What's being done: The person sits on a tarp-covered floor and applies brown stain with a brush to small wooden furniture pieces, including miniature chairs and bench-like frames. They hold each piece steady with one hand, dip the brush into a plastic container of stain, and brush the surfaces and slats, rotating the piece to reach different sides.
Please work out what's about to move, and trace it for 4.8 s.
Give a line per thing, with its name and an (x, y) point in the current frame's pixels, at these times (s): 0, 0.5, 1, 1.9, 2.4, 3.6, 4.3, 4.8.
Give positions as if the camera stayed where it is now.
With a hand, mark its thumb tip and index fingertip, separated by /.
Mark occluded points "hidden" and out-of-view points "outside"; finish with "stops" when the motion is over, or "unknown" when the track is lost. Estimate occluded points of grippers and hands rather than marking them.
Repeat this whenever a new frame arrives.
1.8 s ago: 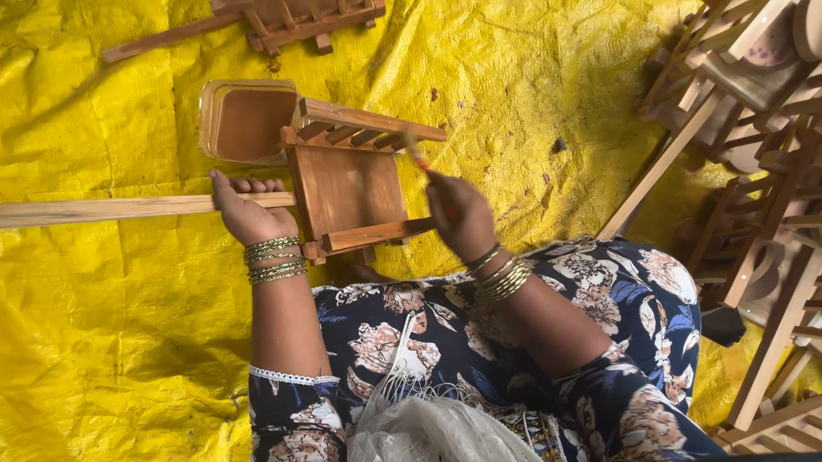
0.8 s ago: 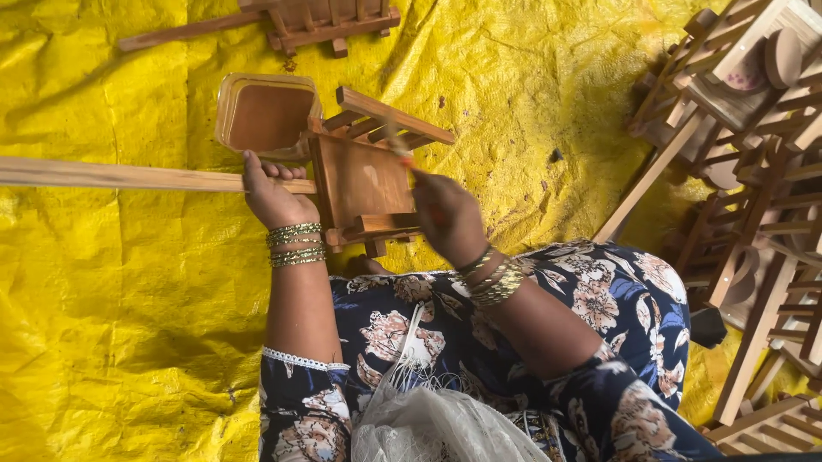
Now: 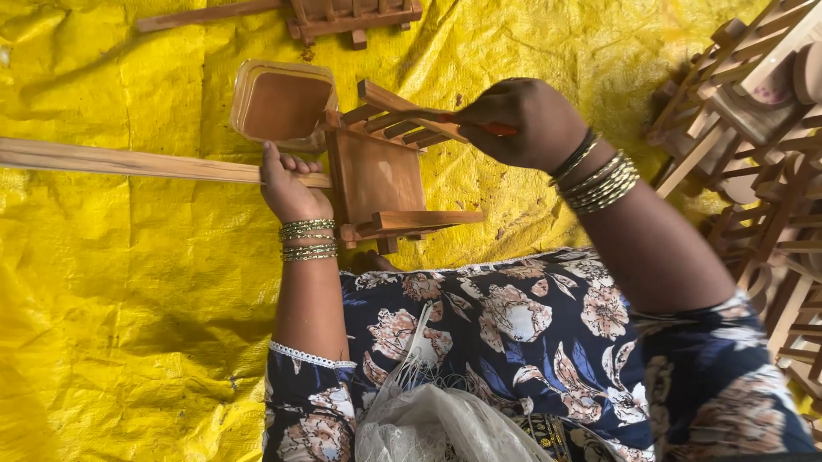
wooden toy cart with long handle: (378, 177) (378, 179) (376, 181) (360, 187) (375, 182) (408, 178) (415, 185) (412, 174)
paintbrush with orange handle: (443, 118) (429, 116) (424, 115) (521, 146) (546, 187) (524, 226) (469, 240) (566, 241)
left hand: (265, 145)/(280, 158) (262, 146)/(279, 164) (259, 148)/(277, 167) (174, 198)/(226, 195) (177, 215)/(236, 193) (211, 207)/(271, 190) (215, 183)/(276, 192) (248, 152)/(283, 173)
right hand: (463, 135)/(459, 125) (450, 136)/(445, 124) (449, 136)/(443, 122) (528, 165)/(528, 158) (556, 210)/(553, 196) (529, 256)/(530, 235) (491, 259)/(481, 247) (598, 257)/(576, 243)

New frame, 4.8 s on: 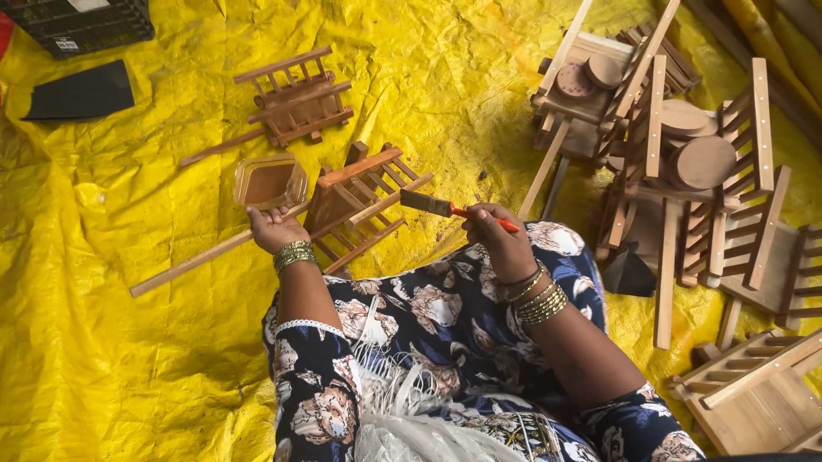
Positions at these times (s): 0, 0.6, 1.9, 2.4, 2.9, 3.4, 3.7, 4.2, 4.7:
wooden toy cart with long handle: (353, 203) (362, 224) (370, 212) stops
paintbrush with orange handle: (459, 212) (432, 235) (416, 217) (393, 224) (395, 214) (405, 229) (423, 226) (421, 224) (408, 237)
left hand: (238, 205)/(261, 214) (230, 222)/(252, 235) (237, 222)/(261, 237) (244, 219)/(267, 234) (246, 218)/(268, 234) (241, 219)/(263, 236) stops
right hand: (482, 215)/(470, 213) (447, 241)/(449, 239) (423, 216)/(417, 220) (395, 236)/(392, 228) (399, 229)/(394, 221) (410, 238)/(409, 238) (426, 226)/(423, 229) (429, 215)/(425, 229) (415, 238)/(414, 246)

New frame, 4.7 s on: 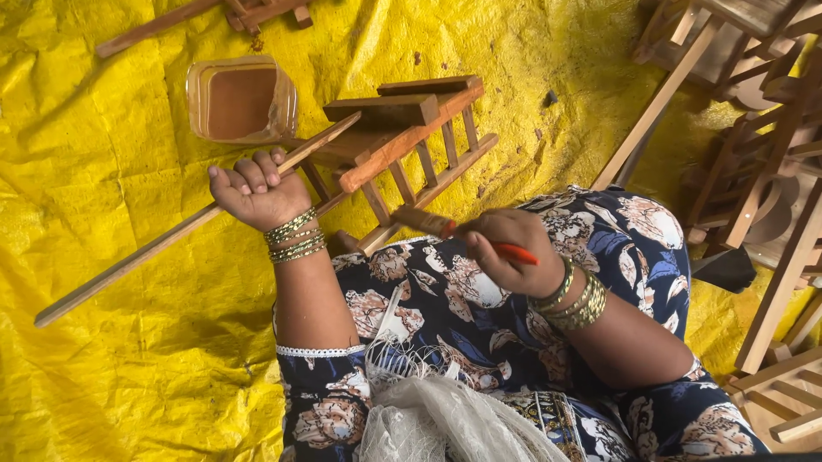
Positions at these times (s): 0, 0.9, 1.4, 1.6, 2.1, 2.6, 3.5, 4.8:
paintbrush with orange handle: (460, 231) (454, 224) (447, 245) (443, 237) (425, 216) (444, 202) (464, 192) (486, 182)
right hand: (472, 237)/(465, 241) (462, 241)/(455, 231) (463, 263)/(453, 258) (458, 259)/(447, 250) (445, 245)/(428, 225) (458, 229)/(453, 220) (476, 221)/(468, 199) (493, 209)/(487, 186)

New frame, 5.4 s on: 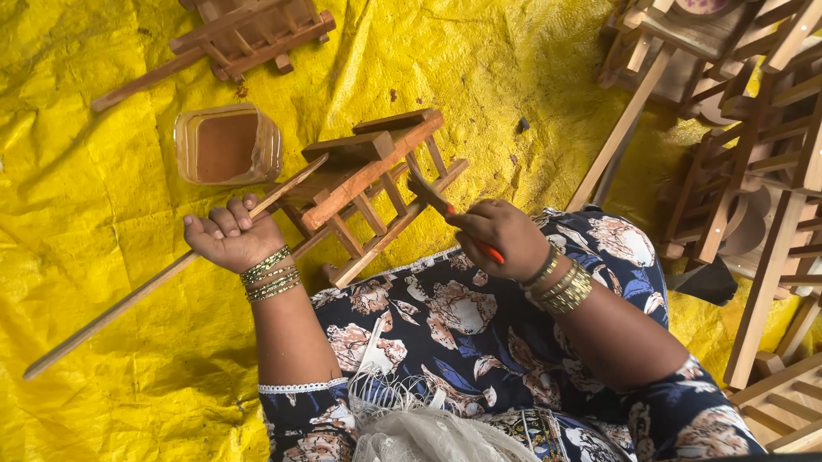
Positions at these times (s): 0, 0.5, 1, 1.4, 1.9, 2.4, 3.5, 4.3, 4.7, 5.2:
wooden toy cart with long handle: (366, 184) (366, 189) (366, 189) (366, 188) (358, 191) (358, 191) (353, 160) (349, 212) (319, 213) (323, 217)
paintbrush with orange handle: (452, 212) (466, 220) (478, 214) (475, 180) (489, 190) (484, 192) (518, 136) (515, 131) (518, 197) (492, 176)
left hand: (182, 220)/(217, 238) (182, 220)/(215, 240) (181, 220)/(215, 239) (181, 220)/(214, 240) (174, 227)/(207, 244) (171, 229)/(206, 244) (176, 181)/(236, 170) (175, 232)/(215, 233) (156, 216)/(201, 220) (157, 215)/(196, 218)
right hand: (462, 239)/(450, 221) (484, 241)/(470, 226) (487, 227)/(475, 223) (485, 206)/(478, 198) (504, 210)/(488, 200) (495, 214)/(482, 199) (518, 151)/(514, 131) (528, 141)/(510, 128) (539, 206)/(517, 198) (496, 176)/(478, 174)

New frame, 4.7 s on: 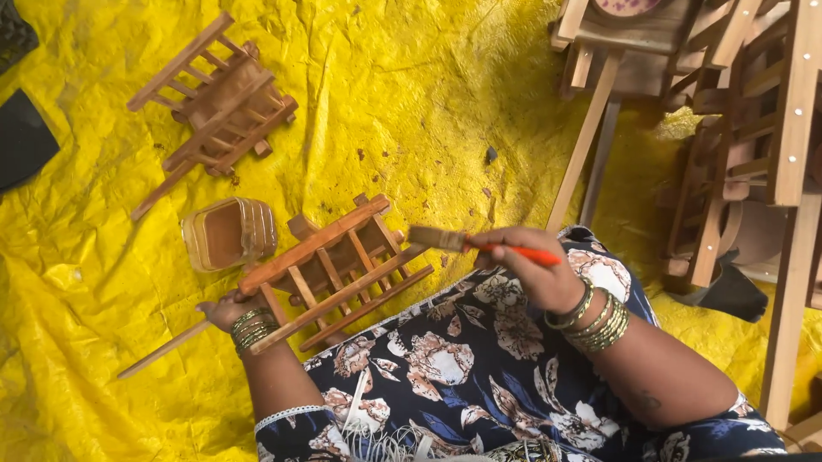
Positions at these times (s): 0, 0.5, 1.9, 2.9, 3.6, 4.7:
wooden toy cart with long handle: (329, 267) (334, 269) (330, 267) (369, 217) (339, 259) (251, 315)
paintbrush with orange handle: (478, 244) (456, 221) (455, 214) (455, 139) (334, 157) (420, 246)
left hand: (187, 302)/(223, 298) (189, 300)/(220, 296) (191, 300)/(226, 291) (260, 233)/(286, 218) (318, 297)/(256, 256) (101, 284)/(123, 240)
right hand: (499, 251)/(478, 244) (458, 222)/(443, 221) (457, 221)/(446, 220) (458, 191)/(460, 168) (344, 215)/(337, 190) (479, 238)/(442, 238)

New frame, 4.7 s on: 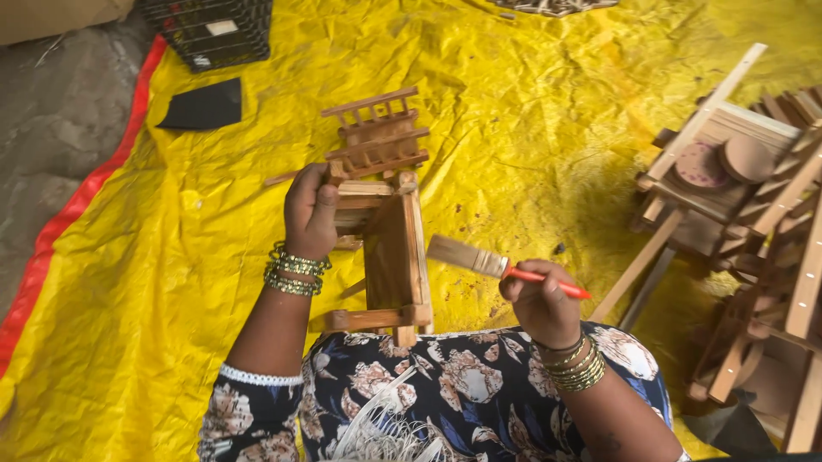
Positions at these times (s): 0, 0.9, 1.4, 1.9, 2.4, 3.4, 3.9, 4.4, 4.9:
wooden toy cart with long handle: (385, 254) (356, 280) (349, 279) (342, 281) (344, 277) (336, 277) (297, 257) (226, 330) (216, 324)
paintbrush with orange handle: (507, 269) (445, 267) (441, 284) (427, 314) (446, 250) (429, 260) (433, 257) (360, 224) (369, 212)
left hand: (335, 185)/(342, 173) (290, 202)/(314, 193) (282, 200)/(310, 193) (275, 200)/(304, 192) (282, 198)/(309, 192) (269, 203)/(295, 196) (189, 207)/(221, 190) (122, 274)/(166, 251) (113, 266)/(160, 245)
right hand: (554, 280)/(527, 269) (476, 277)/(458, 274) (471, 294)/(457, 302) (450, 324)/(442, 330) (460, 263)/(447, 256) (437, 277)/(428, 264) (442, 269)/(434, 260) (354, 227)/(356, 221) (368, 211)/(372, 208)

